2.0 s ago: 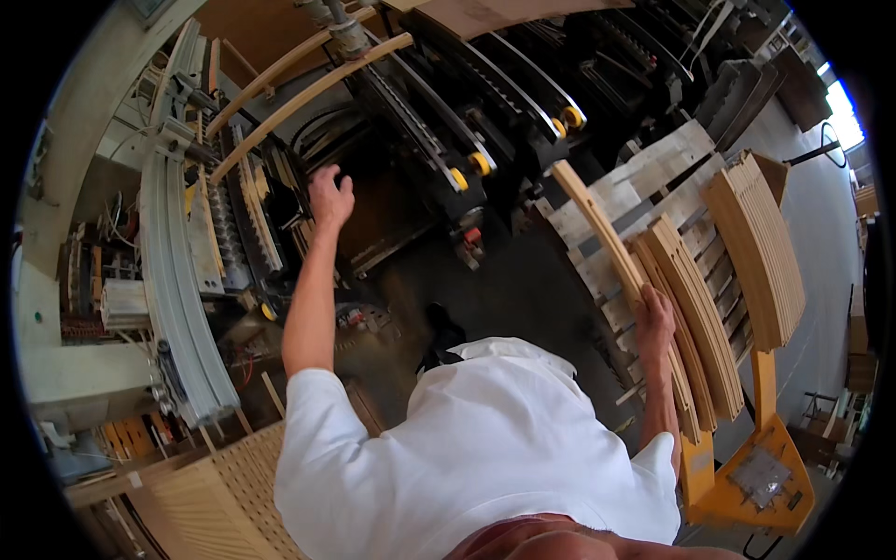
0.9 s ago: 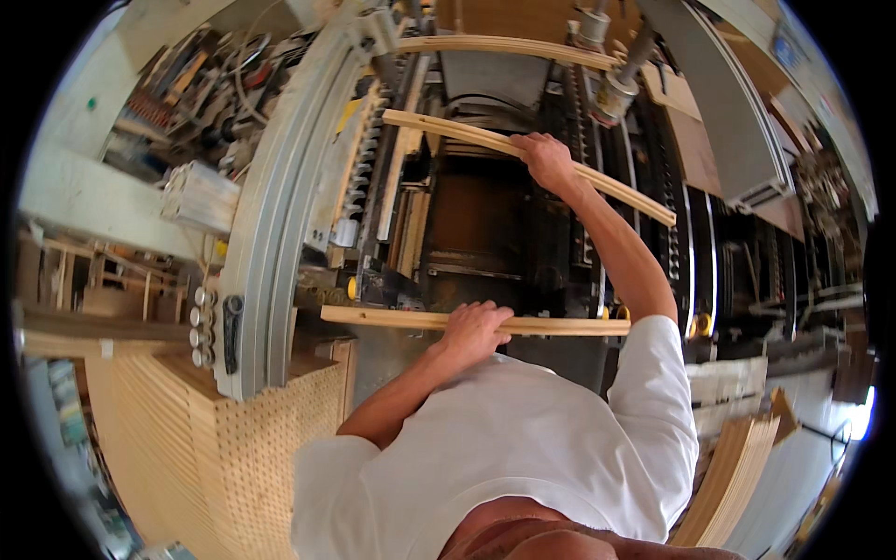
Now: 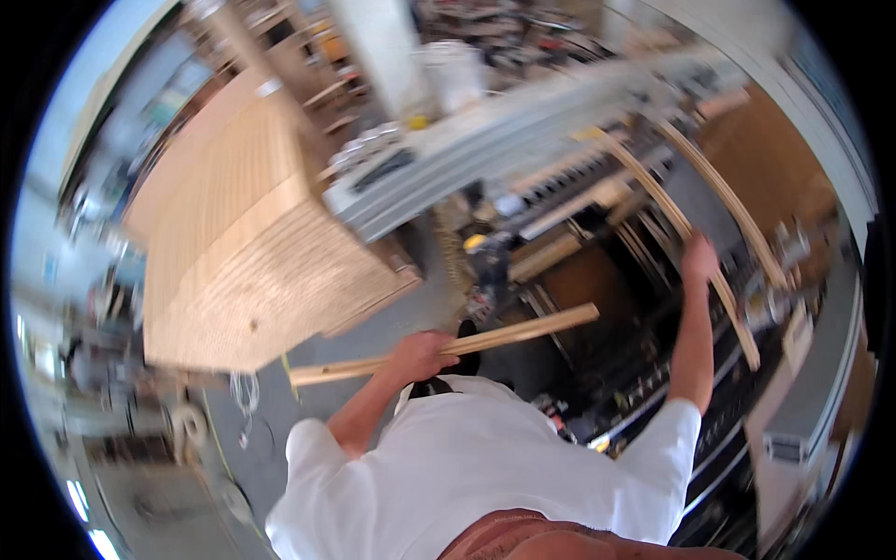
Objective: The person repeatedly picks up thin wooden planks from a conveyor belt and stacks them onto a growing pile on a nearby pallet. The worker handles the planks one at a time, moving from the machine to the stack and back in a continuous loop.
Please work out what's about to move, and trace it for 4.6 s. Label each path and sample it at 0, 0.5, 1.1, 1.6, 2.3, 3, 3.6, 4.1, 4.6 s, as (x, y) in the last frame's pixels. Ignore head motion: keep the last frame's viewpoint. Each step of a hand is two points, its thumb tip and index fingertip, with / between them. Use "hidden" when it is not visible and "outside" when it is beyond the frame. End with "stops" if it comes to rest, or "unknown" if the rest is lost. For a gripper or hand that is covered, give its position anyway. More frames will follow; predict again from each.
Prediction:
curved grooved wooden plank: (445, 349) (290, 356) (175, 254) (192, 224) hidden hidden hidden hidden hidden
curved grooved wooden plank: (693, 241) (702, 246) (708, 248) (708, 248) (708, 248) (708, 248) (698, 251) (546, 353) (473, 369)
curved grooved wooden plank: hidden hidden hidden hidden outside outside (563, 531) (677, 354) (702, 263)
left hand: (455, 361)/(452, 347) (311, 368)/(309, 345) (176, 229)/(173, 238) (194, 192)/(195, 206) (395, 390)/(410, 379) (530, 403)/(540, 393) (689, 269)/(706, 245) (548, 391)/(557, 379) (482, 391)/(485, 380)
right hand: (691, 238)/(693, 233) (695, 234)/(706, 226) (508, 302)/(513, 293) (476, 383)/(487, 378) (462, 539)/(474, 543) outside (526, 548)/(549, 549) (674, 363)/(683, 346) (699, 262)/(703, 256)

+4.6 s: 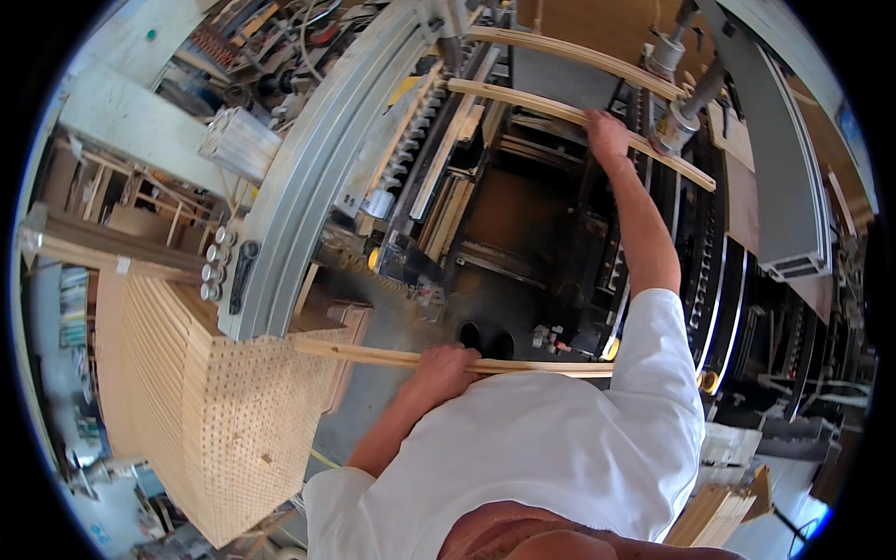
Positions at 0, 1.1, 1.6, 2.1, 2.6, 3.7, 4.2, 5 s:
curved grooved wooden plank: (455, 364) (383, 412) (180, 490) (172, 433) (143, 449) hidden hidden hidden
curved grooved wooden plank: (591, 122) (575, 113) (573, 103) (573, 103) (573, 103) (573, 103) (573, 103) (555, 253)
curved grooved wooden plank: hidden hidden hidden hidden hidden (584, 552) (606, 513) (673, 345)
left hand: (476, 375)/(472, 364) (398, 420)/(388, 404) (190, 494)/(199, 490) (153, 415)/(157, 426) (129, 421)/(125, 418) (513, 385)/(517, 374) (565, 182)/(568, 160) (545, 264)/(559, 247)
right hand: (588, 123)/(588, 115) (567, 114)/(571, 97) (454, 210)/(455, 186) (431, 377)/(429, 356) (459, 398)/(465, 379) (583, 546)/(594, 542) (594, 517)/(612, 512) (651, 331)/(658, 305)

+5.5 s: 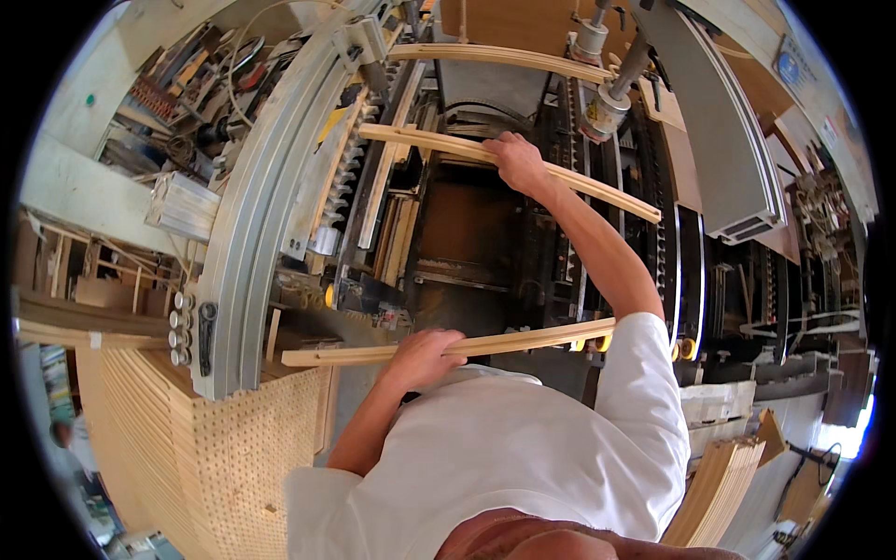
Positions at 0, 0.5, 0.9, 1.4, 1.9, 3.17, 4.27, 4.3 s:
curved grooved wooden plank: (445, 349) (425, 375) (418, 373) (350, 429) (170, 542) hidden hidden hidden
curved grooved wooden plank: (515, 160) (518, 116) (515, 115) (509, 117) (460, 177) stops
curved grooved wooden plank: hidden hidden hidden hidden hidden (578, 543) (587, 527) (592, 521)
left hand: (463, 361)/(461, 343) (433, 385)/(426, 371) (425, 382)/(417, 371) (349, 467)/(333, 450) (176, 544)/(184, 540) (108, 437)/(100, 427) (518, 235)/(519, 218) (515, 212)/(516, 194)
right hand: (507, 159)/(489, 145) (505, 119)/(506, 112) (496, 118)/(497, 111) (495, 118)/(500, 102) (388, 230)/(383, 213) (508, 423)/(515, 410) (574, 528)/(586, 523) (576, 526)/(589, 521)

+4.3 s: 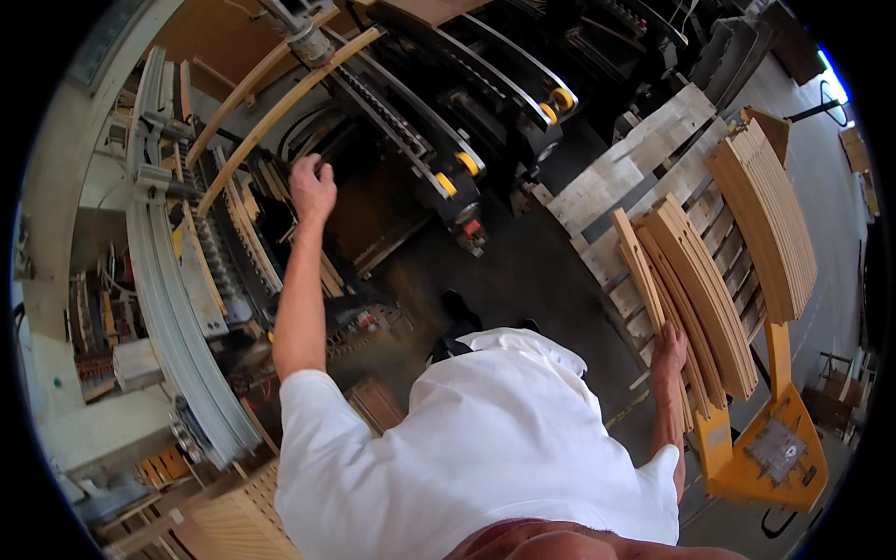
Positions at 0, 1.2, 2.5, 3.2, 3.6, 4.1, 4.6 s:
curved grooved wooden plank: (277, 109) (339, 303) (318, 474) outside outside hidden hidden
curved grooved wooden plank: (661, 319) (280, 123) (269, 118) (223, 230) stops
left hand: (326, 165)/(317, 155) (389, 300)/(376, 289) (369, 500)/(356, 501) outside outside outside (475, 360)/(470, 348)
right hand: (661, 337)/(666, 322) (290, 130)/(275, 134) (262, 124)/(255, 110) (325, 351)/(318, 347) (395, 328)/(387, 317) (501, 299)/(496, 284) (648, 331)/(654, 313)

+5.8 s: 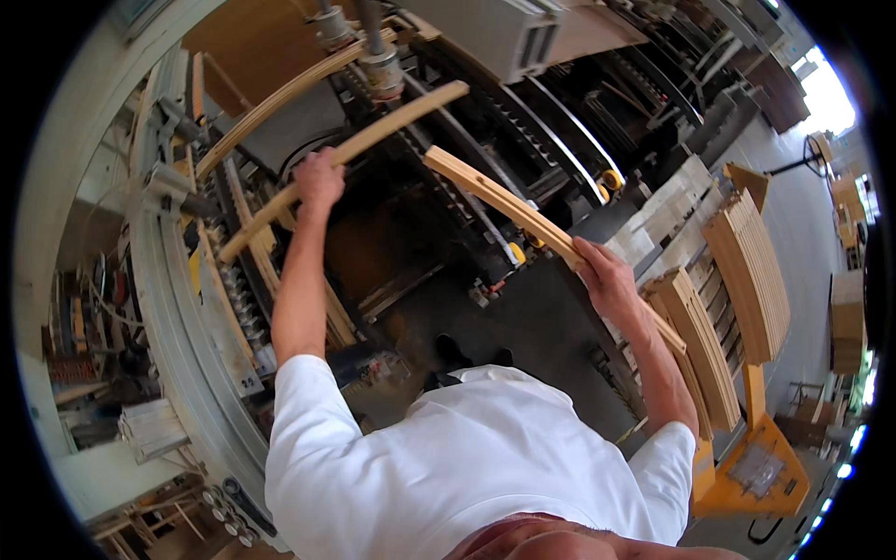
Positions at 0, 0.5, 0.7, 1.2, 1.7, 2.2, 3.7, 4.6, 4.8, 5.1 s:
curved grooved wooden plank: (333, 160) (400, 354) (410, 371) (428, 387) (430, 406) (422, 559) hidden hidden hidden hidden
curved grooved wooden plank: (567, 249) (379, 160) (337, 151) (322, 142) (321, 141) (273, 134) (273, 134) (273, 134) (273, 134) (305, 139)
curved grooved wooden plank: hidden hidden hidden hidden hidden hidden (675, 380) (671, 376) (669, 360) (648, 322)
left hand: (342, 168)/(331, 153) (459, 329)/(449, 310) (453, 355)/(438, 336) (447, 388)/(424, 381) (445, 407)/(425, 399) outside outside (475, 337)/(468, 329) (406, 270)/(396, 260) (329, 170)/(309, 152)
right hand: (583, 266)/(579, 242) (362, 169)/(345, 162) (324, 165)/(314, 159) (309, 155)/(309, 147) (307, 155)/(306, 149) (279, 164)/(273, 144) (525, 380)/(520, 366) (667, 381)/(672, 370) (664, 369)/(670, 357) (649, 337)/(653, 320)

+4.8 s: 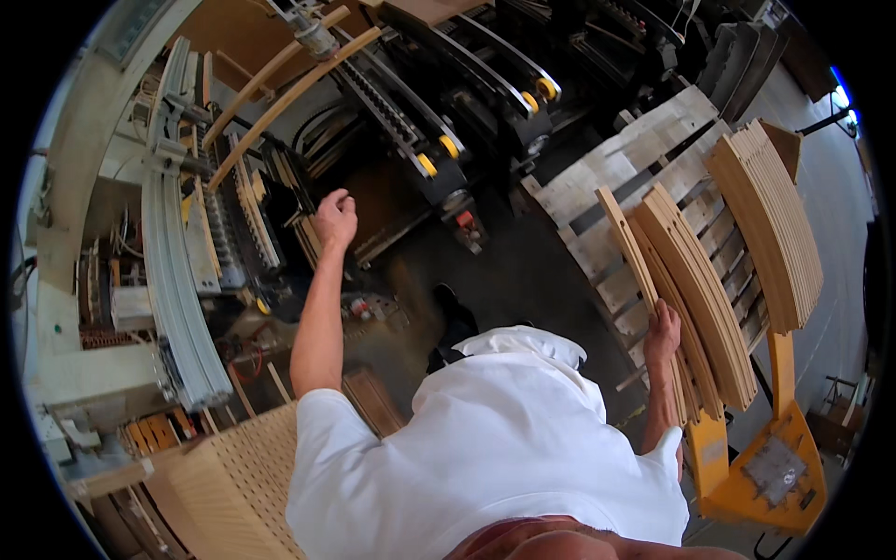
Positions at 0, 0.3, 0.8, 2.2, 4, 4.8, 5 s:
curved grooved wooden plank: (283, 102) (297, 110) (356, 174) (380, 350) outside hidden hidden
curved grooved wooden plank: (655, 301) (590, 232) (400, 106) (291, 107) (284, 105) stops
left hand: (350, 198)/(344, 191) (294, 127)/(279, 116) (331, 160)/(323, 152) (356, 334)/(341, 332) outside (484, 338)/(479, 323) (458, 300)/(453, 285)
right hand: (654, 315)/(660, 300) (603, 257)/(606, 234) (426, 117)/(411, 105) (283, 119)/(282, 114) (418, 290)/(416, 285) (654, 322)/(659, 307) (652, 328)/(656, 313)

